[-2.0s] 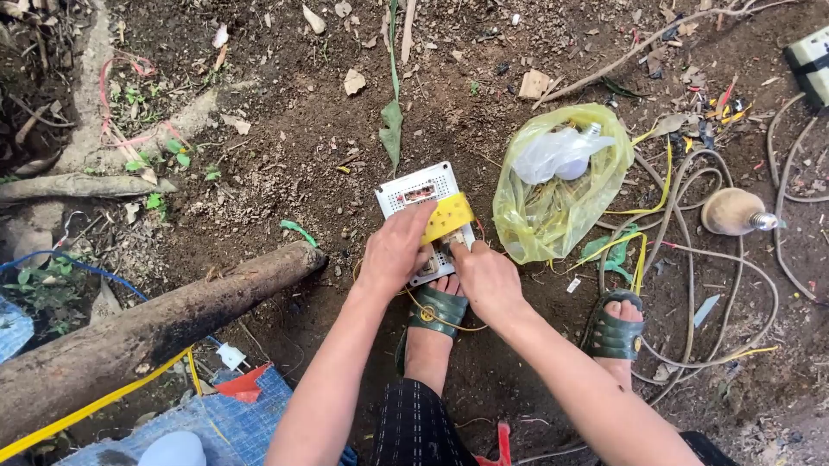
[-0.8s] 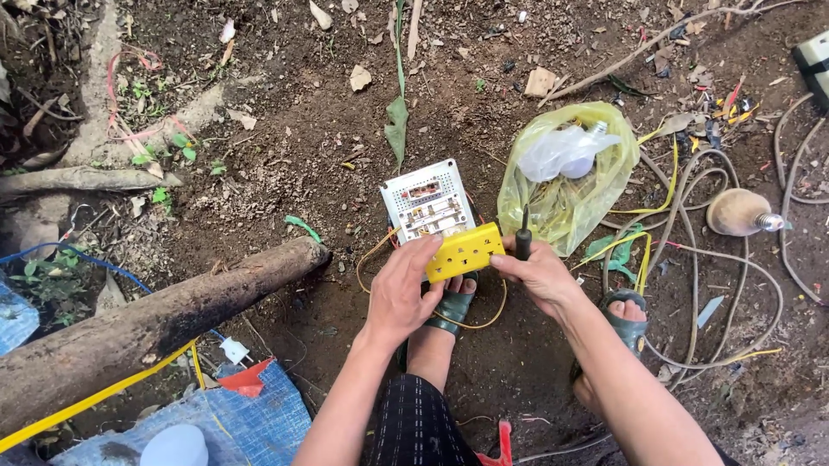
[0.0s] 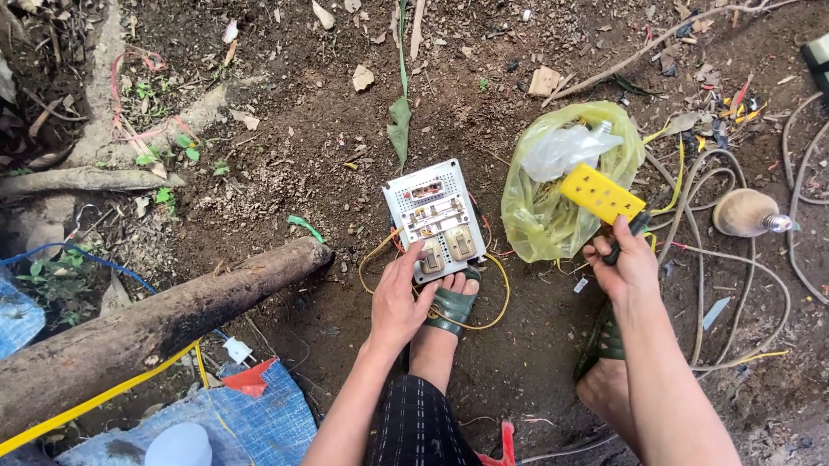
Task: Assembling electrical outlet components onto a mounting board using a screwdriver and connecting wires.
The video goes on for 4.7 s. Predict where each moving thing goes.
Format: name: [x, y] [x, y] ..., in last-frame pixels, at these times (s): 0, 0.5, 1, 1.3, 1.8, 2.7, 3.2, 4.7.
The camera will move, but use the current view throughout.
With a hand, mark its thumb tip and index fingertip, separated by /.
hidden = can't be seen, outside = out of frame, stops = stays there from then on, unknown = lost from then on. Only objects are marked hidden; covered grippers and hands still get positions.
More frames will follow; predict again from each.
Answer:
yellow socket cover: [602, 197] [550, 210] stops
black-handled screwdriver: [626, 237] [608, 218] [488, 254] [494, 252] [496, 251] [450, 228] [442, 219] [474, 202]
left hand: [436, 287]/[421, 242] [430, 291]/[426, 260] [432, 295]/[429, 267] [432, 295]/[430, 268] [425, 289]/[420, 263] [426, 288]/[421, 261] [592, 390]/[618, 326] [401, 241]/[397, 221]
right hand: [623, 216]/[622, 216] [586, 220]/[591, 217] [489, 271]/[491, 255] [495, 267]/[497, 249] [497, 270]/[498, 246] [464, 243]/[460, 226] [463, 230]/[463, 216] [478, 214]/[485, 194]

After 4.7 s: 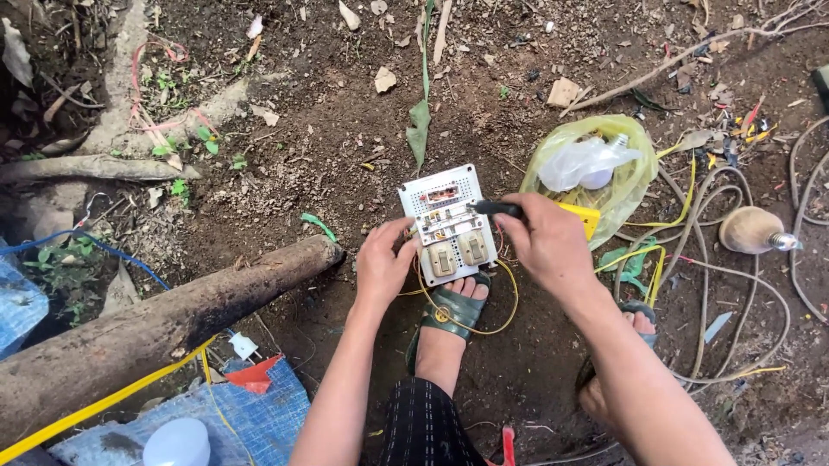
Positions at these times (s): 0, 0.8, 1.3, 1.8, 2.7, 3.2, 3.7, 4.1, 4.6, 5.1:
black-handled screwdriver: [495, 208] [505, 227] [494, 230] [468, 239] [516, 214] [515, 238] [518, 246] [525, 245] stops
left hand: [416, 244]/[412, 223] [421, 279]/[420, 260] [423, 280]/[422, 260] [422, 280]/[422, 259] [422, 282]/[421, 260] [432, 289]/[408, 255] [429, 271]/[409, 253] [447, 274]/[436, 256] [441, 262]/[433, 241] [425, 282]/[423, 263]
right hand: [499, 220]/[505, 200] [513, 232]/[521, 220] [496, 239]/[499, 224] [475, 250]/[478, 231] [529, 221]/[535, 210] [528, 241]/[534, 231] [526, 257]/[530, 241] [531, 254]/[533, 239] [533, 250]/[538, 234] [544, 245]/[548, 236]

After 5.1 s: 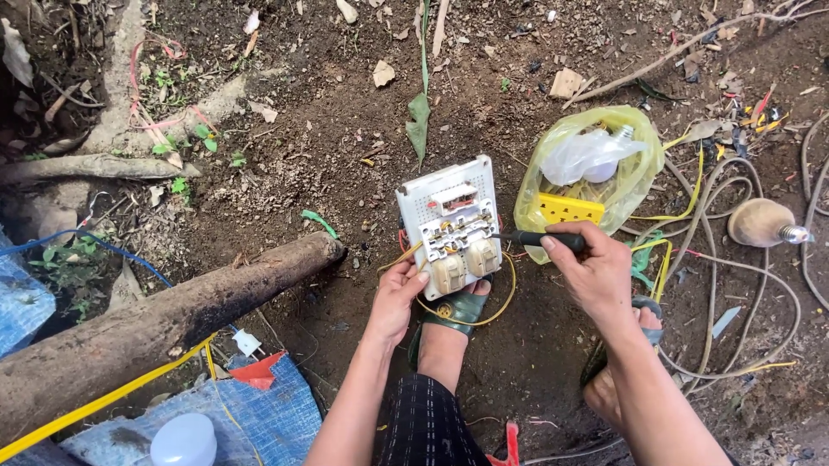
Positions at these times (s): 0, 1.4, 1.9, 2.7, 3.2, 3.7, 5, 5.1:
black-handled screwdriver: [534, 238] [496, 261] [492, 265] [478, 271] stops
thin yellow wire loop: [477, 324] [468, 337] [470, 339] [467, 338] [467, 336] [466, 333] [460, 334] [457, 334]
left hand: [426, 276]/[425, 257] [408, 240]/[409, 230] [405, 244]/[401, 229] [408, 247]/[405, 221] [409, 236]/[410, 214] [406, 232]/[406, 215] [399, 234]/[401, 232] [400, 234]/[404, 233]
right hand: [547, 240]/[551, 230] [502, 265]/[500, 252] [497, 273]/[496, 256] [488, 286]/[486, 269] stops

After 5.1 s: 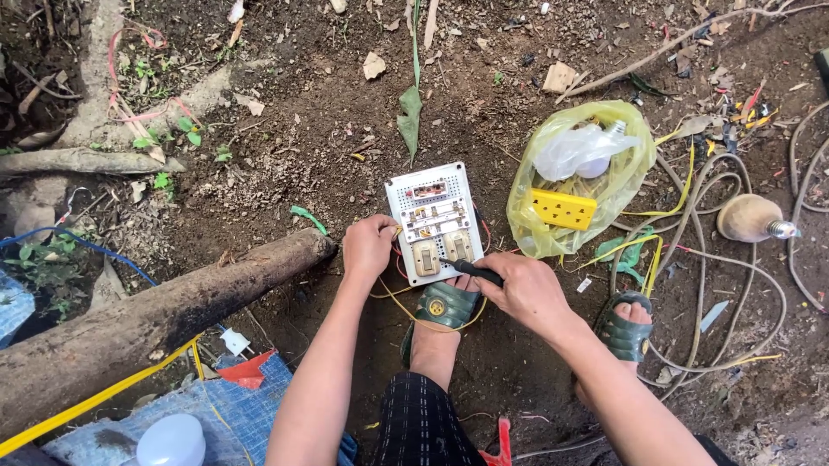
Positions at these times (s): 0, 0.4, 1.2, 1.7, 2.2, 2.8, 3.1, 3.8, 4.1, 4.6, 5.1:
black-handled screwdriver: [470, 269] [471, 269] [486, 265] [518, 240] [505, 221] [471, 235] [466, 231] [445, 221] [454, 224] hidden hidden
left hand: [393, 232]/[397, 230] [391, 231]/[389, 232] [414, 228]/[403, 209] [433, 256]/[427, 231] [440, 265]/[432, 231] [442, 270]/[434, 238] [442, 271]/[435, 239] [436, 235]/[445, 205] [443, 231]/[458, 216] [453, 232]/[460, 215] [442, 238]/[442, 232]
right hand: [482, 284]/[479, 269] [483, 283]/[480, 269] [495, 279]/[490, 262] [518, 251]/[521, 232] [505, 231]/[509, 214] [474, 248]/[477, 230] [470, 241]/[469, 226] [427, 223]/[444, 196] [438, 233]/[471, 219] [448, 232]/[472, 225] [434, 237]/[446, 219]

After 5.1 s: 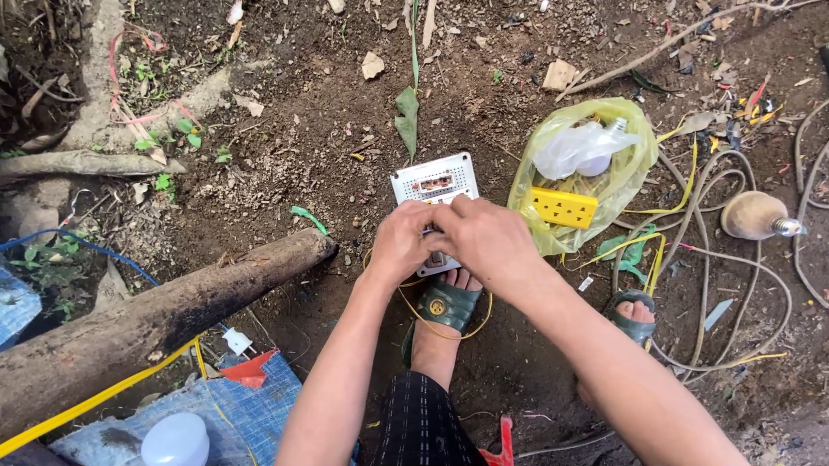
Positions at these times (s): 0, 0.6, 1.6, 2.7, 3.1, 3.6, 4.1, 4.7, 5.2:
black-handled screwdriver: hidden hidden hidden [476, 229] [476, 232] [475, 234] [472, 244] [480, 244] [492, 247]
left hand: [442, 239]/[442, 234] [455, 235]/[451, 213] [447, 230]/[442, 219] [432, 223]/[434, 227] [435, 222]/[435, 223] [439, 218]/[429, 224] [435, 221]/[427, 224] [434, 219]/[428, 223] [438, 225]/[426, 227]
right hand: [434, 239]/[446, 221] [442, 232]/[446, 228] [433, 233]/[441, 216] [483, 238]/[483, 227] [486, 242]/[484, 230] [484, 246]/[483, 233] [481, 255]/[479, 243] [490, 254]/[489, 241] [503, 256]/[504, 243]

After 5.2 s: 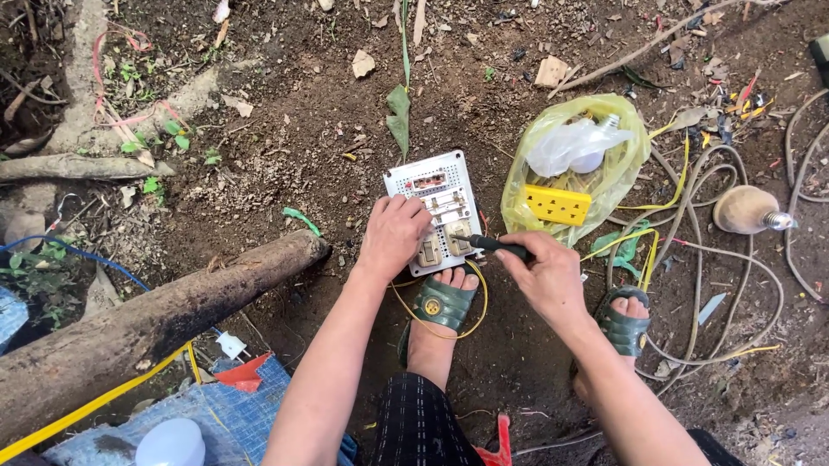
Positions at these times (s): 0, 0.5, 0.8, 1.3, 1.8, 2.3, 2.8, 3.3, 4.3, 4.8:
black-handled screwdriver: [490, 243] [625, 211] hidden hidden hidden hidden hidden [514, 268] hidden hidden
left hand: [434, 222]/[422, 225] [424, 221]/[422, 220] [429, 218]/[426, 225] [432, 220]/[430, 224] [404, 216]/[409, 211] [432, 211]/[432, 217] [433, 214]/[431, 217] [482, 264]/[479, 264] [471, 280]/[472, 266] [473, 287]/[474, 271]
right hand: [501, 253]/[502, 240] [683, 187]/[671, 191] [583, 213]/[606, 197] [563, 216]/[573, 196] [466, 239]/[462, 226] [472, 251]/[468, 240] [472, 258]/[468, 246] [489, 265]/[486, 256] [496, 227]/[500, 201] [498, 237]/[499, 214]

